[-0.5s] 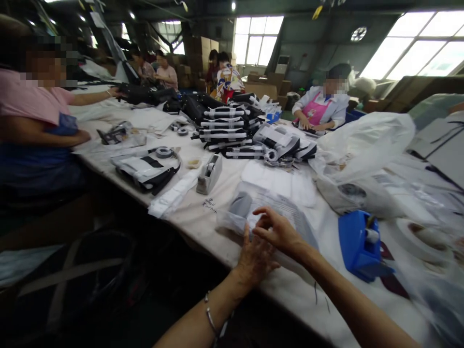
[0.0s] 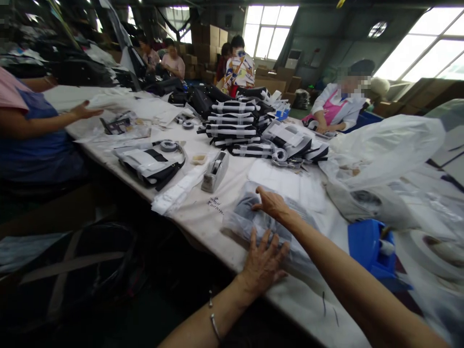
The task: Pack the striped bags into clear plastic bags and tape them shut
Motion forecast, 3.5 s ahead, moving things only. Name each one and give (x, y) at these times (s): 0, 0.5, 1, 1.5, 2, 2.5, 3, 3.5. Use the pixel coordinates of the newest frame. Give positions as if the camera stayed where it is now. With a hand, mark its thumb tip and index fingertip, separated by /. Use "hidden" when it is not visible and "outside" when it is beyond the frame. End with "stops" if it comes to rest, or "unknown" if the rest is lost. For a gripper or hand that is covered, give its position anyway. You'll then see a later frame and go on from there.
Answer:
left hand: (289, 274)/(289, 244) (287, 274)/(288, 245) (284, 272)/(287, 244) (288, 255)/(289, 243) (299, 259)/(309, 252) (301, 265)/(305, 251) (306, 273)/(308, 252) (258, 214)/(256, 201)
right hand: (253, 208)/(255, 195) (249, 227)/(254, 223) (251, 219)/(255, 197) (324, 254)/(312, 236) (315, 260)/(310, 236) (322, 245)/(301, 243) (319, 214)/(315, 199) (283, 225)/(285, 208)

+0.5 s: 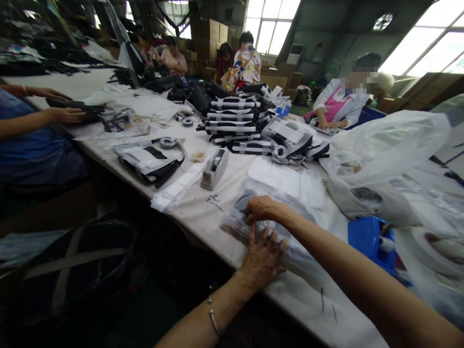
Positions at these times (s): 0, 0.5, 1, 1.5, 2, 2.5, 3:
left hand: (286, 270)/(287, 242) (283, 268)/(286, 241) (287, 252)/(288, 240) (298, 256)/(308, 249) (300, 262)/(305, 248) (305, 270)/(307, 249) (258, 211)/(255, 199)
right hand: (248, 224)/(253, 221) (250, 217)/(255, 194) (323, 251)/(312, 233) (314, 257)/(309, 234) (322, 242)/(301, 240) (318, 211)/(315, 197) (282, 222)/(285, 205)

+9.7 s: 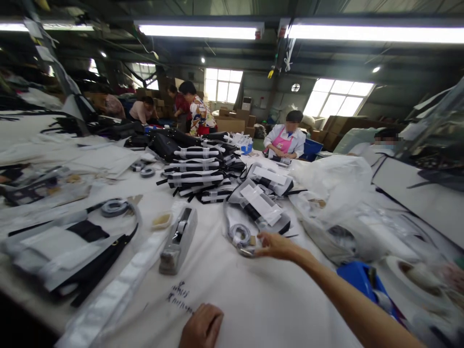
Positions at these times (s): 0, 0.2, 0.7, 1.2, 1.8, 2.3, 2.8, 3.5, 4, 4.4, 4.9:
black striped bag with coiled strap: (257, 208) (259, 212) (261, 213) (266, 211) outside (259, 346) stops
small clear plastic wrapper: hidden hidden hidden hidden hidden hidden hidden (333, 256) (269, 326) (227, 307) (227, 335)
right hand: (257, 253)/(258, 239) (258, 287)/(254, 261) (272, 209)/(275, 206) (279, 210)/(277, 205) outside (343, 242)/(338, 243) (336, 240)/(336, 242) (336, 255)/(338, 258) (299, 319)/(298, 299) (277, 331)/(269, 333) (244, 323)/(243, 329)

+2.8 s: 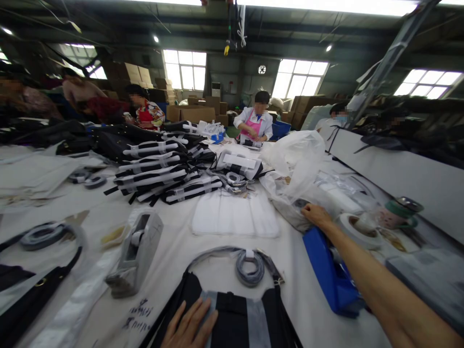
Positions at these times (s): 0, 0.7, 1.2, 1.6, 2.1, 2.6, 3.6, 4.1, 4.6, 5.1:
small clear plastic wrapper: hidden (290, 234) (227, 330) (187, 320) outside outside outside outside hidden hidden
right hand: (301, 212)/(301, 214) (293, 232)/(296, 233) (255, 314)/(258, 288) (244, 323)/(237, 328) (206, 330)/(207, 337) (216, 332)/(212, 334) (254, 266)/(245, 260) (297, 198)/(298, 194) unknown

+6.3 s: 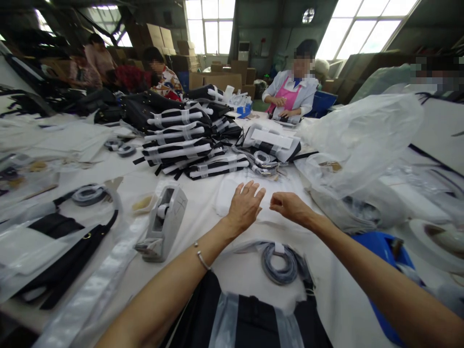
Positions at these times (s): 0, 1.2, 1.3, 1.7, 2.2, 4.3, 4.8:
black striped bag with coiled strap: (250, 321) (250, 321) (250, 321) (250, 321) (246, 324) outside (251, 306)
large clear plastic bag: (254, 193) (277, 202) (277, 205) (292, 218) (279, 229) outside (253, 308)
left hand: (260, 206)/(264, 194) (250, 203)/(244, 204) (259, 219)/(250, 222) (275, 254)/(275, 248) (254, 230)/(248, 228) outside outside/(181, 313)
right hand: (271, 208)/(273, 209) (324, 217)/(331, 219) (320, 222)/(329, 228) (310, 219)/(313, 222) (309, 294)/(296, 290) unknown

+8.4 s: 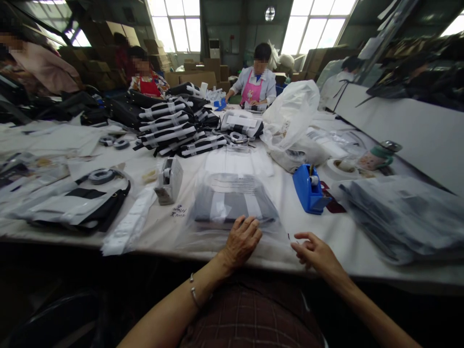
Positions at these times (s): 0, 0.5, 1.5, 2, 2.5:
large clear plastic bag: (236, 213) (234, 209) (232, 201) (234, 206) (232, 209)
left hand: (258, 235)/(259, 235) (224, 230)/(226, 230) (198, 240)/(197, 228) (191, 239)/(197, 240) (191, 245)/(196, 246)
right hand: (288, 245)/(291, 238) (277, 235)/(272, 234) (274, 216)/(274, 218) (280, 235)/(277, 234) (276, 236)/(274, 228)

